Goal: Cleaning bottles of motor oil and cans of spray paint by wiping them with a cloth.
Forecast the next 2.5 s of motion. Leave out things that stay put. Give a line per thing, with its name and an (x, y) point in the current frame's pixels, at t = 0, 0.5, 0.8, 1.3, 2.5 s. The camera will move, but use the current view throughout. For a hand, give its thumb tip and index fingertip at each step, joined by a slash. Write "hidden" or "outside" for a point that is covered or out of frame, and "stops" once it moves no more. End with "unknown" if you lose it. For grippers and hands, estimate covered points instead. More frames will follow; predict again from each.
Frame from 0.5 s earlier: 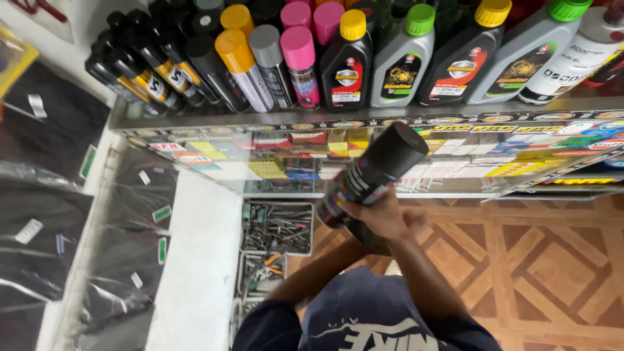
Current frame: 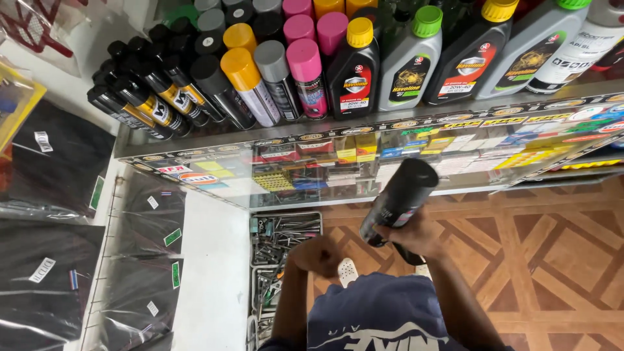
black spray paint can: (399, 202) (405, 223) (418, 255) (415, 221) (431, 230)
dark wiping cloth: (409, 255) (445, 272) (450, 248) (460, 207) (463, 219)
left hand: (332, 269)/(321, 253) (415, 228)/(404, 219) (434, 273)/(426, 257) (430, 224)/(424, 216) (455, 251)/(447, 228)
right hand: (366, 231)/(377, 197) (406, 251)/(413, 225) (472, 250)/(474, 247) (478, 196)/(462, 186) (459, 220)/(443, 181)

